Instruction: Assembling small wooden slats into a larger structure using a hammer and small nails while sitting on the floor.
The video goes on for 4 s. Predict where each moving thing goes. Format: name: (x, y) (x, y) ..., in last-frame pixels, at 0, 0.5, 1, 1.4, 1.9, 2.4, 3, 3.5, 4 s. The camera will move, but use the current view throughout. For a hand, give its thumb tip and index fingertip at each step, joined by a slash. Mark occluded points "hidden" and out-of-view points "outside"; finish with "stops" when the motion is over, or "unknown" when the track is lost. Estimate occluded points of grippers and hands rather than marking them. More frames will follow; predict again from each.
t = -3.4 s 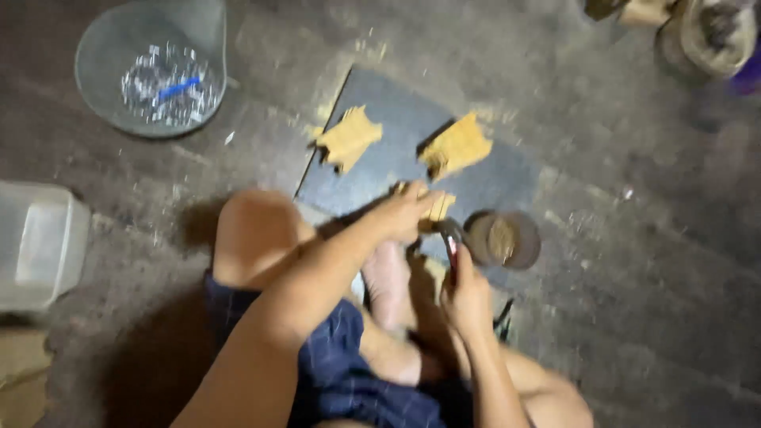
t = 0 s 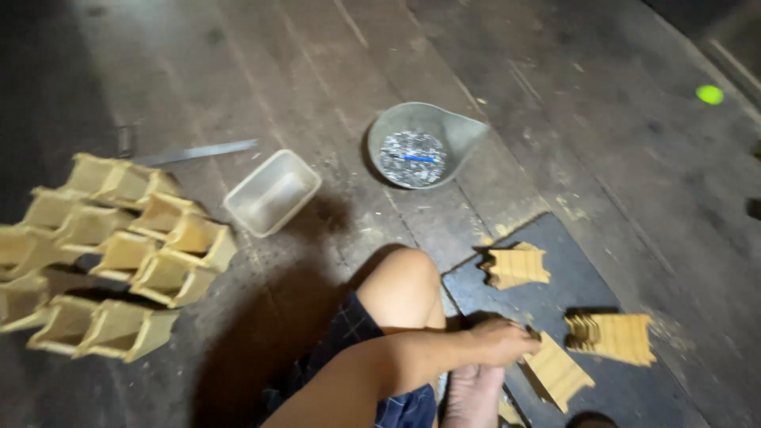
claw hammer with red and black handle: hidden outside outside outside outside outside outside (556, 412) (565, 416)
left hand: (541, 345)/(521, 363) (517, 363)/(519, 359) (518, 363)/(518, 357) (518, 363)/(520, 358) (518, 364)/(518, 358) (530, 358)/(541, 347) (534, 359)/(540, 345) (535, 361)/(534, 352) (533, 362)/(532, 355)

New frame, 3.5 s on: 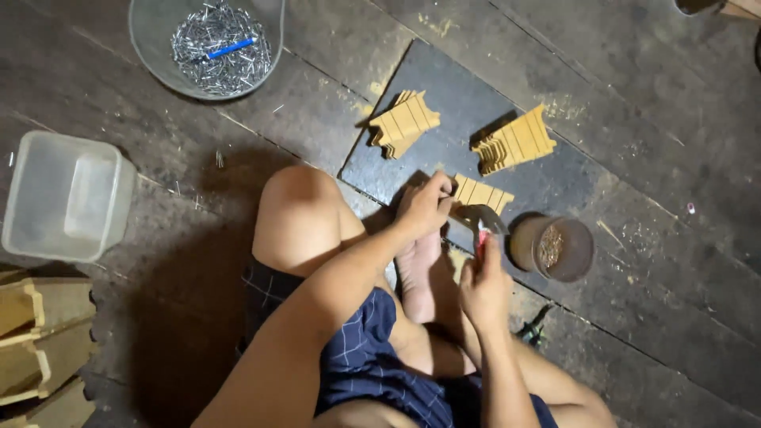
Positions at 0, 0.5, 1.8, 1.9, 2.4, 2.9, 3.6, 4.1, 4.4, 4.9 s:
claw hammer with red and black handle: (483, 241) (491, 239) (518, 316) (509, 313) stops
partly assembled wooden box: (479, 200) (480, 196) (501, 234) (496, 271) (491, 230) (454, 193) (463, 205) stops
grooved wooden slat: (524, 136) (524, 136) (524, 136) (524, 136) (524, 136) (524, 136) (533, 133) (471, 209) stops
left hand: (454, 201)/(451, 193) (454, 201)/(451, 196) (477, 264)/(511, 185) (483, 295)/(517, 223) (436, 268)/(473, 179) (408, 144)/(406, 82) (445, 226)/(481, 167) (453, 224)/(491, 183) (447, 223)/(473, 186) (453, 225)/(476, 189)
right hand: (474, 257)/(491, 235) (476, 257)/(495, 233) (489, 326)/(538, 297) (485, 323)/(566, 274) (484, 266)/(532, 230) (460, 217)/(495, 185) (503, 158)/(545, 144) (473, 237)/(486, 193) (546, 234)/(559, 217) (523, 237)/(524, 232)

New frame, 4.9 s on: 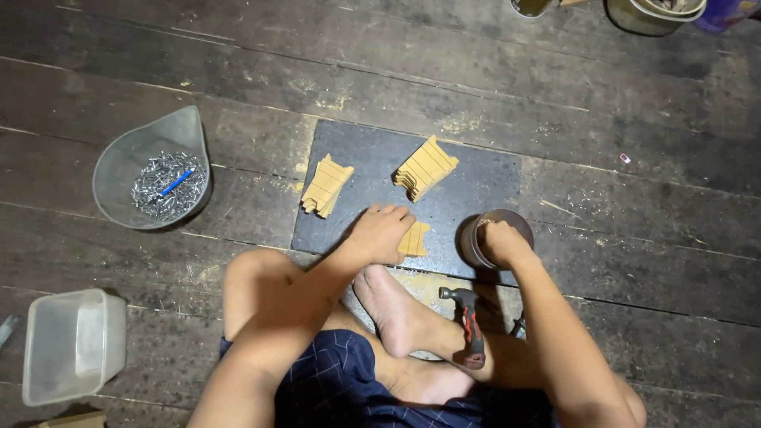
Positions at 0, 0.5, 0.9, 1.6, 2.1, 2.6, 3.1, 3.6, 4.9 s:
claw hammer with red and black handle: (468, 321) (468, 321) (468, 321) (468, 321) (468, 321) (468, 321) (468, 321) (468, 321) (446, 274)
right hand: (486, 245)/(487, 240) (484, 242)/(487, 240) (495, 240)/(494, 236) (509, 237)/(518, 238) (513, 241)/(513, 234) (479, 244)/(476, 241) (416, 251)/(420, 250) (417, 254)/(422, 252) (437, 290)/(452, 262)

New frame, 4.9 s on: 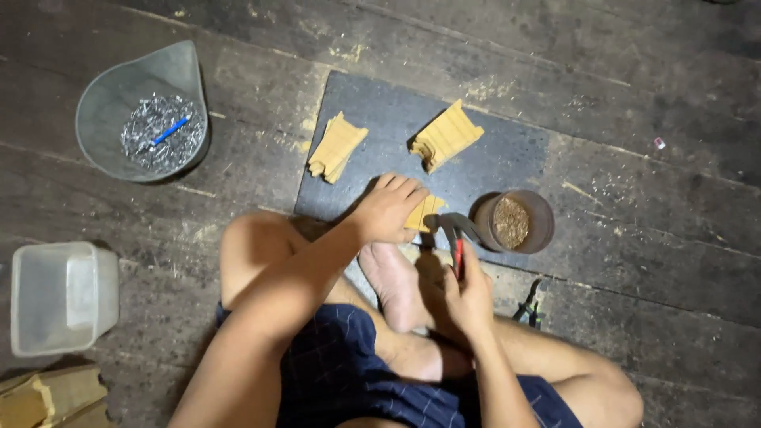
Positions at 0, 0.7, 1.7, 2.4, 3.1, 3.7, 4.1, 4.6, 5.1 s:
claw hammer with red and black handle: (459, 258) (448, 269) (462, 293) stops
left hand: (416, 238)/(428, 197) (416, 238)/(427, 197) (399, 212)/(453, 198) (397, 235)/(417, 185) (391, 227)/(415, 185) (400, 219)/(404, 188) (400, 226)/(410, 183) (396, 229)/(411, 186) (410, 227)/(413, 182)
right hand: (447, 274)/(466, 246) (441, 279)/(454, 252) (489, 279)/(494, 274) (501, 232)/(508, 227) (507, 220)/(506, 219) (459, 225)/(462, 226) (460, 225)/(461, 227) (458, 226)/(459, 230) (460, 222)/(463, 225)

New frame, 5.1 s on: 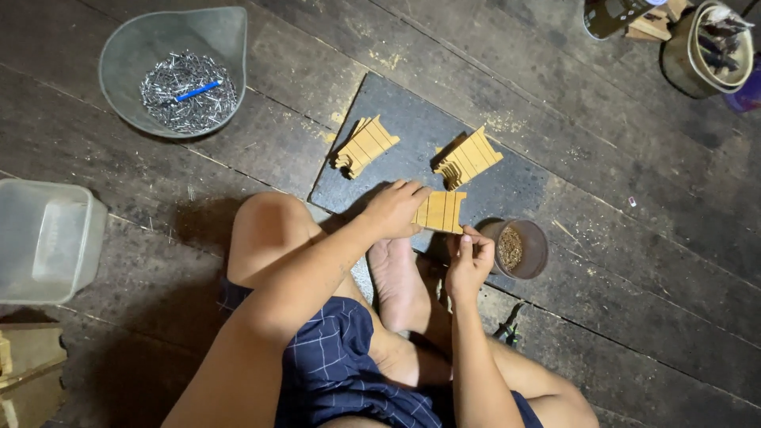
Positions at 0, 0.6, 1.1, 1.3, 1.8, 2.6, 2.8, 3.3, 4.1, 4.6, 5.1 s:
claw hammer with red and black handle: (455, 302) (455, 302) (455, 302) (455, 302) (462, 296) (455, 242) (447, 239) (456, 249) (453, 253) (481, 312) (469, 309)
left hand: (419, 232)/(430, 190) (421, 231)/(430, 191) (420, 231)/(431, 192) (420, 231)/(431, 190) (416, 230)/(431, 189) (409, 233)/(430, 195) (412, 235)/(429, 197) (412, 233)/(431, 194) (408, 225)/(432, 191) (454, 243)/(458, 182) (450, 238)/(455, 189)
right hand: (467, 235)/(469, 238) (431, 222)/(437, 223) (425, 224)/(433, 223) (429, 229)/(443, 223) (457, 307)/(463, 308) (453, 259)/(454, 245) (446, 261)/(447, 243) (451, 260)/(456, 241) (448, 272)/(453, 259) (476, 305)/(488, 298) (501, 246)/(500, 247)

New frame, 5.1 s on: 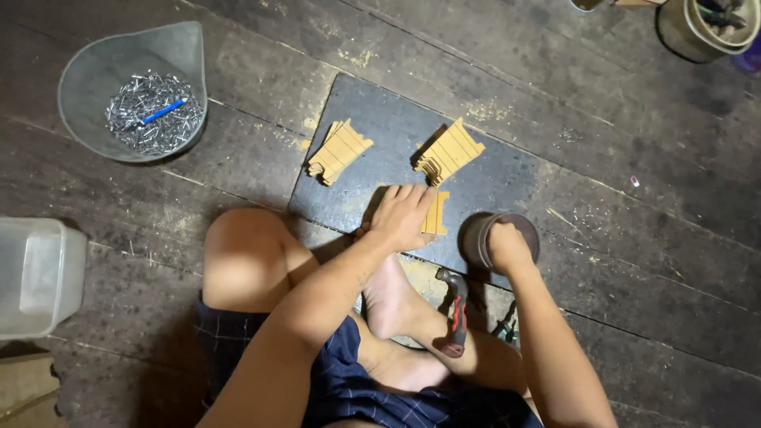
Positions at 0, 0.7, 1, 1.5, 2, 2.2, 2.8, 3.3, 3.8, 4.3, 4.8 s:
claw hammer with red and black handle: (457, 309) (457, 309) (457, 309) (457, 309) (463, 304) (476, 279) (465, 263) (456, 252) (471, 301) (453, 306) (453, 306)
partly assembled wooden box: (430, 213) (433, 214) (436, 213) (436, 214) (435, 212) (435, 215) (434, 213) (437, 202) (437, 222) (417, 195) (398, 180)
grooved wooden slat: (430, 212) (433, 213) (436, 211) (436, 213) (435, 211) (435, 214) (434, 212) (437, 200) (437, 220) (417, 192) (398, 179)
left hand: (434, 239)/(434, 189) (431, 237)/(437, 191) (426, 235)/(438, 191) (425, 237)/(438, 191) (433, 237)/(438, 189) (431, 236)/(438, 191) (424, 225)/(437, 190) (426, 235)/(435, 189) (432, 244)/(440, 193) (437, 246)/(441, 210) (390, 216)/(388, 200)
right hand: (493, 241)/(493, 242) (451, 234)/(450, 231) (441, 234)/(439, 230) (435, 233)/(451, 230) (450, 314)/(462, 312) (455, 295)/(477, 274) (453, 272)/(457, 252) (455, 272)/(461, 262) (452, 310)/(461, 287) (506, 259)/(510, 255) (482, 251)/(481, 243)

